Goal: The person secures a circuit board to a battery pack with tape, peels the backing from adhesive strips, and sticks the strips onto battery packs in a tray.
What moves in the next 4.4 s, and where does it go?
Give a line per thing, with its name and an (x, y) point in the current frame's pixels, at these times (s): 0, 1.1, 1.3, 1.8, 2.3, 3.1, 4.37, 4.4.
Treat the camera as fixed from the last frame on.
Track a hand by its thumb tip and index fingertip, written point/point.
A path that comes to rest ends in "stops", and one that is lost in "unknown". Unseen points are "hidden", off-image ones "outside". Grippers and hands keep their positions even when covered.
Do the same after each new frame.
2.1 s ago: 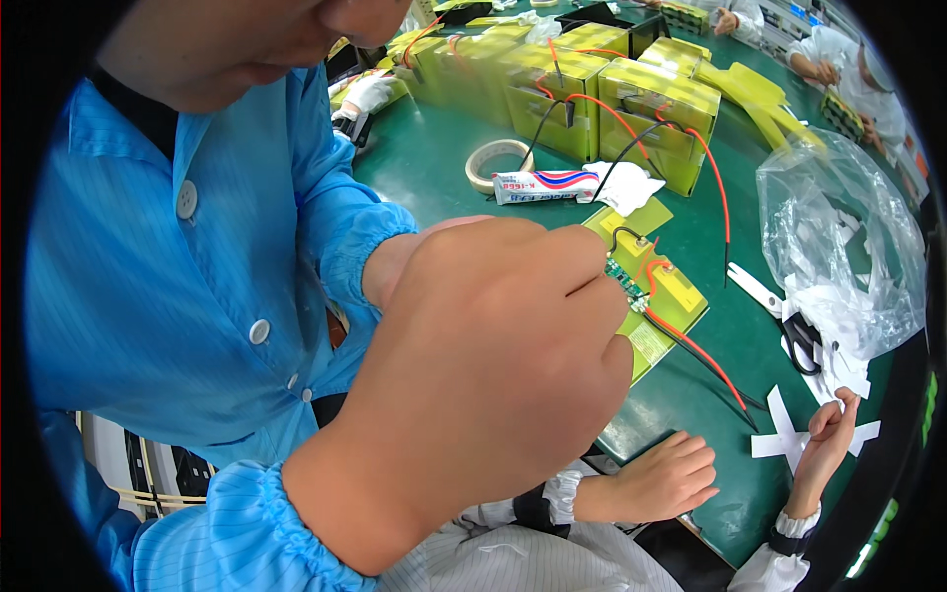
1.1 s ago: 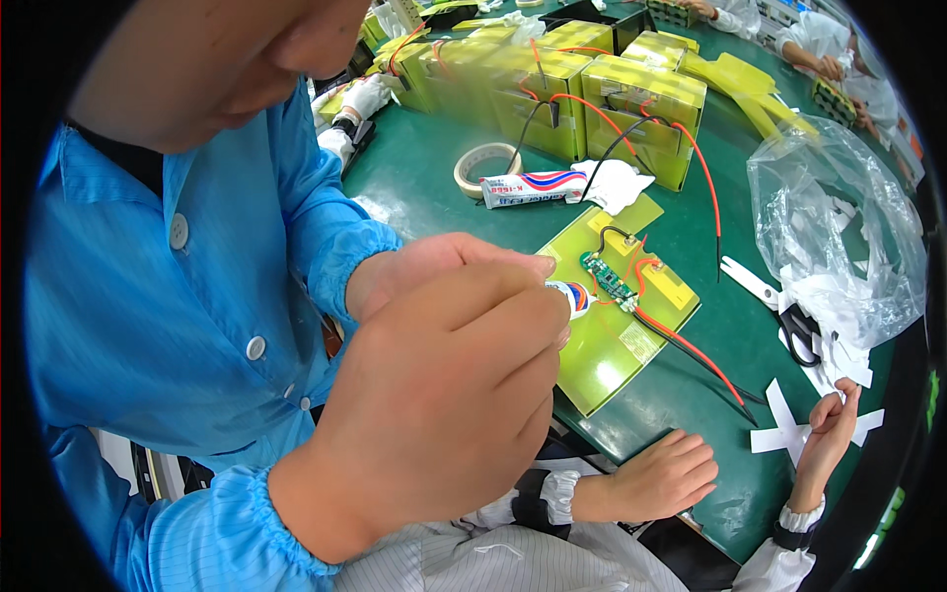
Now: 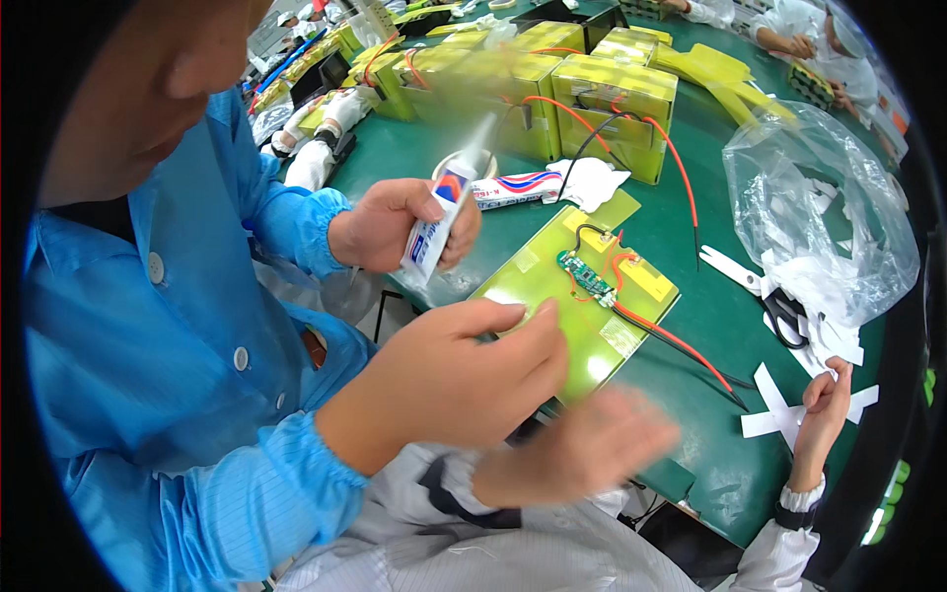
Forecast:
left hand: (678, 463)/(681, 444) (577, 285)/(583, 273) (574, 293)/(573, 281) (573, 294)/(574, 284) (560, 298)/(571, 288) (551, 309)/(573, 298) (545, 315)/(565, 306) (545, 312)/(565, 302)
right hand: (848, 370)/(829, 363) (601, 298)/(604, 285) (603, 303)/(604, 290) (688, 319)/(701, 297) (711, 333)/(716, 324) (724, 343)/(724, 342) (730, 341)/(723, 351) (729, 341)/(723, 351)

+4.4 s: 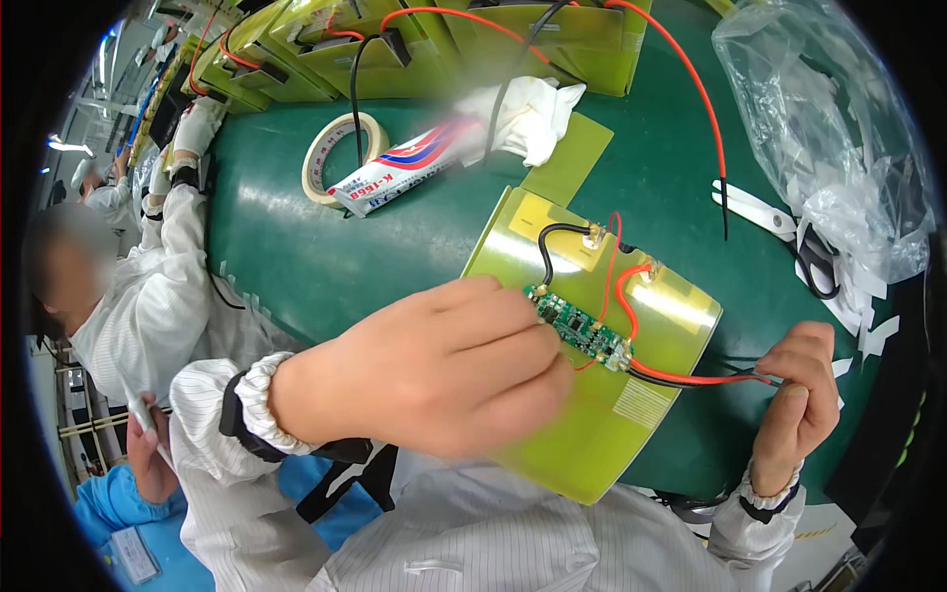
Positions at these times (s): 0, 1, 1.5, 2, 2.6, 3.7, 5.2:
left hand: (511, 384)/(539, 365) (502, 372)/(531, 353) (537, 374)/(565, 351) (504, 404)/(545, 368) (528, 481)/(548, 369) (559, 494)/(561, 372) (537, 481)/(559, 352)
right hand: (790, 385)/(769, 363) (789, 395)/(764, 364) (793, 392)/(764, 361) (792, 388)/(764, 361) (789, 387)/(760, 359) (618, 355)/(571, 346) (648, 407)/(616, 365)

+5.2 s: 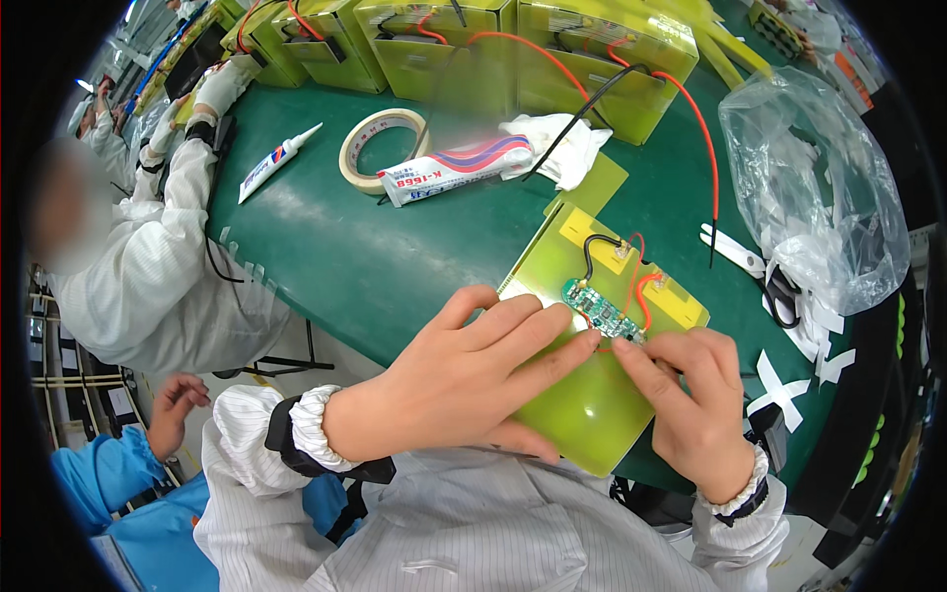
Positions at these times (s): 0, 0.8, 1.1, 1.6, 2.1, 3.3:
left hand: (554, 458)/(584, 339) (551, 335)/(579, 317) (557, 347)/(591, 332) (512, 386)/(568, 354) (549, 486)/(544, 482) (539, 462)/(524, 454)
right hand: (648, 393)/(628, 353) (658, 328)/(662, 314) (663, 383)/(669, 369) (686, 391)/(696, 378) (711, 381)/(723, 373) (662, 378)/(672, 365)

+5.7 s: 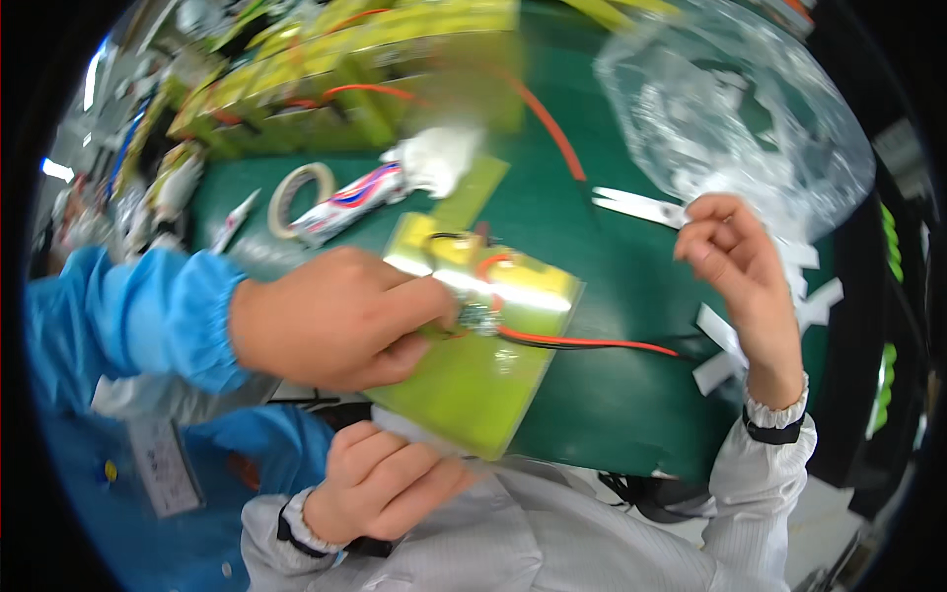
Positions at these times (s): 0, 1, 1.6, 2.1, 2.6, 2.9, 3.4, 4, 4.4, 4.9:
clear filament tape strip: hidden hidden hidden hidden hidden hidden hidden hidden (273, 326) (343, 321)
left hand: (461, 451)/(460, 444) (446, 377)/(432, 370) (464, 393)/(448, 353) (440, 365)/(463, 328) (421, 348)/(446, 322) (426, 351)/(452, 325) (428, 342)/(448, 320) (203, 311)/(205, 315) (268, 344)/(279, 345) (326, 355)/(323, 344)
right hand: (700, 261)/(694, 235) (682, 320)/(684, 296) (595, 337)/(584, 309) (593, 339)/(583, 309) (593, 337)/(582, 310) (597, 338)/(587, 311) (617, 321)/(617, 292) (813, 258)/(814, 240) (806, 257)/(806, 239) (644, 347)/(650, 317)

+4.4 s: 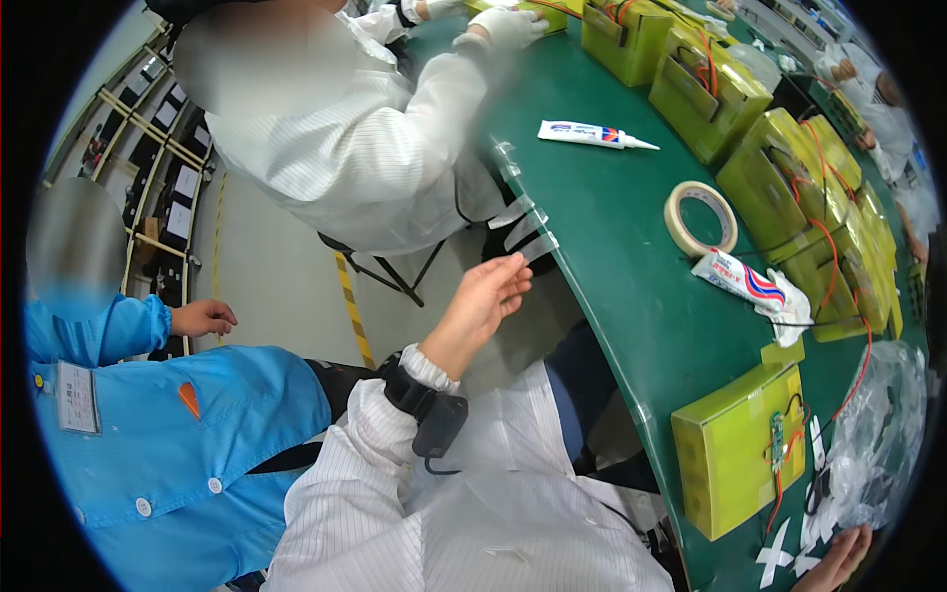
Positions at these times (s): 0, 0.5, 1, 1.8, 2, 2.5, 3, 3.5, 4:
clear filament tape strip: (536, 250) (773, 417) (766, 453) (779, 453) (764, 447) stops
left hand: (514, 259)/(520, 270) (750, 430)/(744, 415) (768, 435)/(756, 417) (782, 437)/(772, 421) (763, 425)/(759, 409) (754, 428)/(752, 417) (754, 432)/(746, 416) (745, 426)/(746, 379) (725, 462)/(767, 433)
right hand: (857, 532)/(860, 524) (816, 528)/(826, 516) (770, 470)/(770, 480) (784, 472)/(778, 481) (766, 467)/(766, 480) stops

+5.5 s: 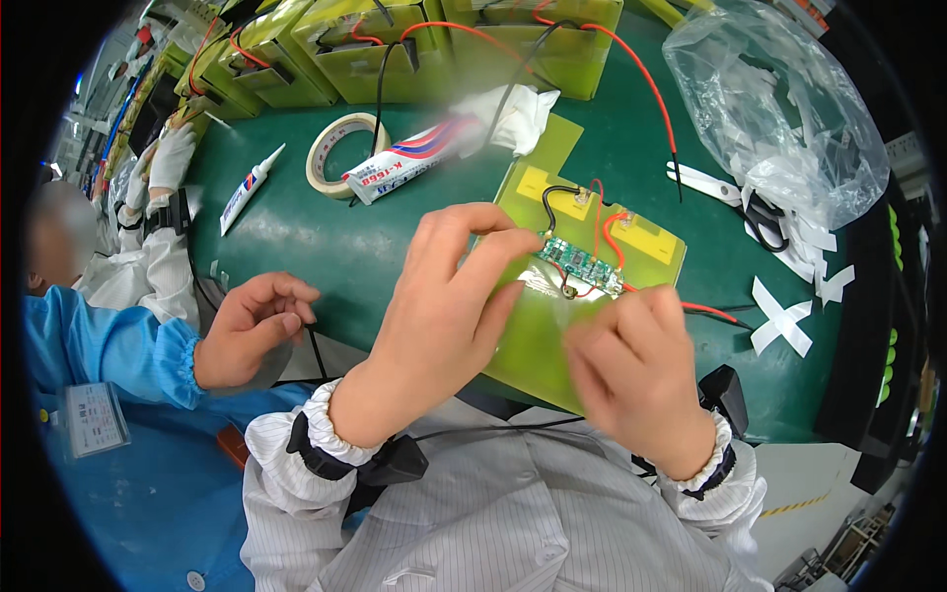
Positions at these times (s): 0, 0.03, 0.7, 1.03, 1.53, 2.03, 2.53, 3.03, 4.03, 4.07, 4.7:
clear filament tape strip: (556, 305) (553, 308) (573, 344) (573, 305) (570, 299) (571, 297) (573, 295) (569, 296) (556, 291) stops
left hand: (497, 286)/(526, 239) (498, 286)/(528, 240) (526, 319)/(533, 297) (537, 287)/(534, 232) (533, 272)/(522, 219) (537, 269)/(519, 227) (577, 387)/(567, 297) (578, 397)/(561, 298) (551, 405)/(530, 296) (557, 404)/(535, 294) (510, 350)/(484, 281)
right hand: (590, 351)/(588, 337) (587, 356)/(584, 341) (601, 388)/(604, 376) (612, 332)/(628, 338) (612, 325)/(630, 333) (616, 321)/(636, 328) (586, 394)/(608, 319) (570, 412)/(605, 313) (578, 433)/(616, 322) (568, 429)/(607, 318) (574, 383)/(608, 308)

